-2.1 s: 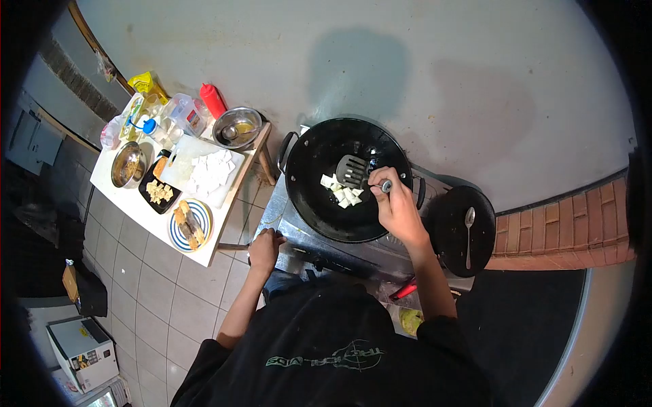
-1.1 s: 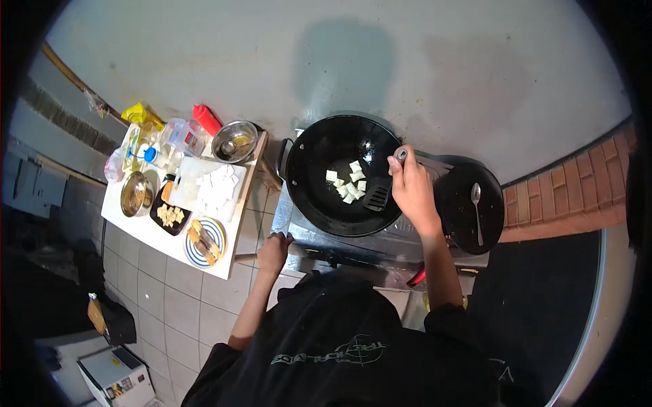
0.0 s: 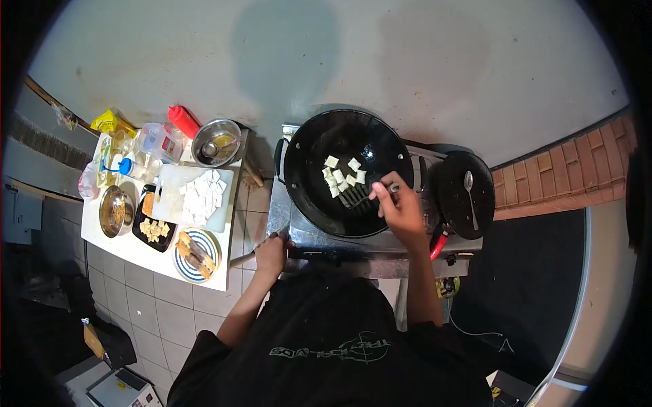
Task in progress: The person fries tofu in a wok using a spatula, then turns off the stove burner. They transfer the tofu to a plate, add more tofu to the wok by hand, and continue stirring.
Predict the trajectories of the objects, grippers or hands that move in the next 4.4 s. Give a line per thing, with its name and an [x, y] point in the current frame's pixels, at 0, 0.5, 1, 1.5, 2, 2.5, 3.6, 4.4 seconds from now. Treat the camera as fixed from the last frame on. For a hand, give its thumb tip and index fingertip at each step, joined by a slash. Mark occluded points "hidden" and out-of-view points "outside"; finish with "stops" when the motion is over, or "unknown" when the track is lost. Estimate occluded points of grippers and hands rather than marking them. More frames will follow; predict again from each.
black slotted spatula: [365, 194] [367, 195] [376, 205] [398, 179] [380, 186] [369, 191] stops
right hand: [379, 182]/[382, 190] [387, 185]/[386, 192] [403, 183]/[403, 188] [408, 165]/[416, 165] [395, 168]/[400, 176] [386, 181]/[388, 191] [365, 233]/[371, 230] [365, 217]/[378, 217]

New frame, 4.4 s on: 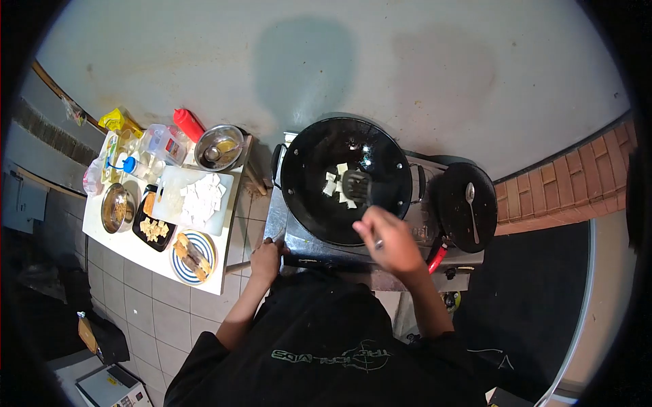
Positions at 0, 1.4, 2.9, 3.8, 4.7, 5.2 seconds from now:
black slotted spatula: [361, 195] [348, 190] [379, 193] [356, 186] [365, 190] [378, 182]
batch of pale tofu squares: [338, 186] [331, 188] [338, 183] [328, 176] [331, 188] [333, 187]
right hand: [357, 224]/[371, 224] [352, 204]/[362, 209] [393, 162]/[400, 177] [364, 198]/[369, 208] [365, 222]/[372, 224] [390, 174]/[403, 174]

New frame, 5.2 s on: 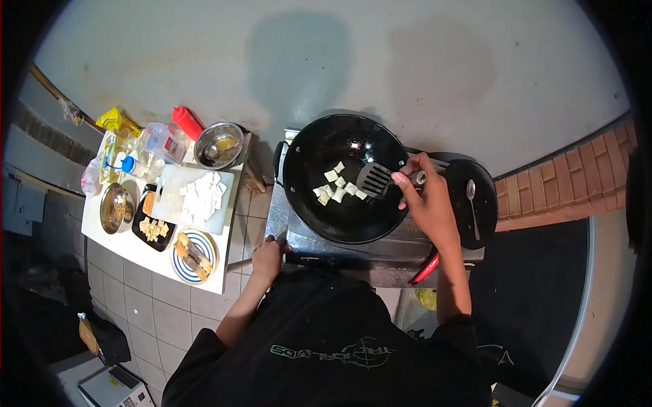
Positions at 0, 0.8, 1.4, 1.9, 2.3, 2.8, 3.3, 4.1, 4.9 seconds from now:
black slotted spatula: [383, 180] [361, 169] [388, 192] [370, 200] [359, 192] [371, 182] [389, 190] [367, 197] [386, 170]
right hand: [395, 172]/[408, 172] [369, 181]/[379, 178] [398, 154]/[408, 160] [390, 193]/[390, 193] [390, 181]/[388, 184] [392, 179]/[394, 178] [402, 173]/[409, 171] [390, 183]/[391, 186] [401, 164]/[404, 163]

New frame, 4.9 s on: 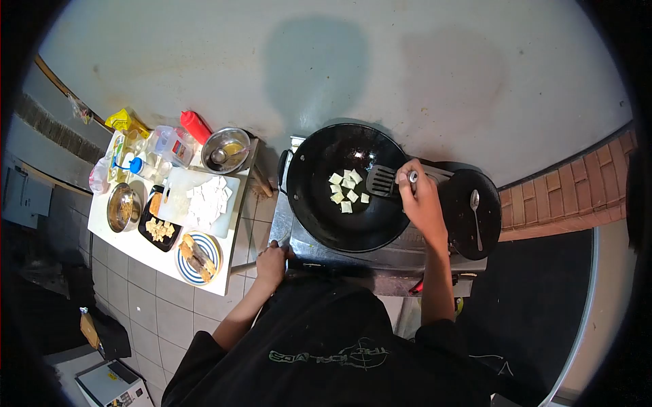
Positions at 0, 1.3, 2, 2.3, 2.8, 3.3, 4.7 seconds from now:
black slotted spatula: [387, 180] [370, 173] [377, 177] [393, 190] [382, 190] [375, 180] [369, 198]
right hand: [402, 175]/[405, 174] [384, 188]/[388, 187] [385, 189]/[390, 184] [403, 197]/[408, 194] [390, 190]/[396, 190] [390, 179]/[395, 180] [388, 193]/[390, 195]

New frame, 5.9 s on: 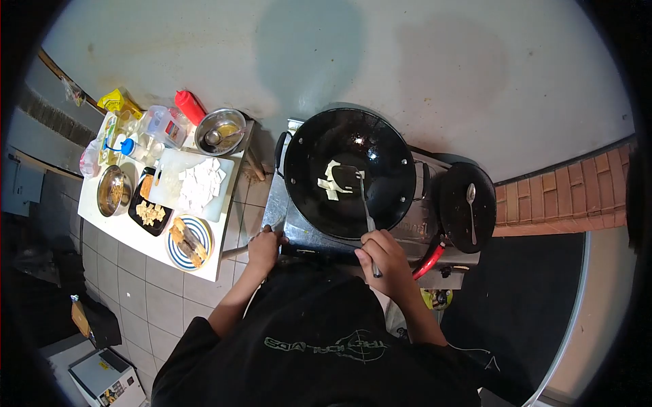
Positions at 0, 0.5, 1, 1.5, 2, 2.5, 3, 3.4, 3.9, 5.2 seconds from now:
black slotted spatula: [363, 195] [364, 199] [383, 185] [362, 168] [358, 162] [356, 169] [358, 169] [364, 169] [358, 171] [349, 179]
batch of pale tofu squares: [332, 181] [337, 178] [340, 176] [340, 171] [339, 171] [340, 174] [344, 178] [346, 177] [344, 178] [339, 178]
right hand: [357, 251]/[364, 249] [360, 232]/[368, 234] [403, 178]/[410, 179] [376, 158]/[385, 158] [369, 158]/[377, 158] [375, 168]/[379, 168] [373, 170]/[378, 171] [376, 170]/[381, 171] [373, 173]/[378, 174] [363, 189]/[367, 189]

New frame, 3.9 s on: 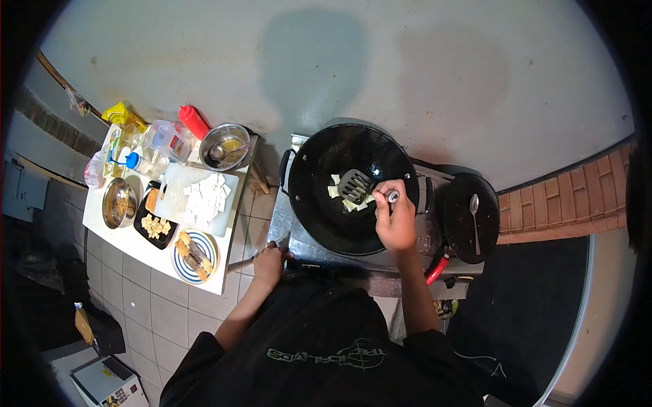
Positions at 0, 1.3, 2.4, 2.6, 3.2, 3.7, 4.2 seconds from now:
black slotted spatula: [362, 188] [352, 197] [390, 191] [396, 187] [374, 199] [389, 200] [388, 197]
right hand: [376, 191]/[381, 191] [366, 207]/[371, 206] [406, 183]/[413, 182] [408, 180]/[413, 177] [401, 192]/[402, 194] [407, 200]/[410, 199] [402, 188]/[407, 187]

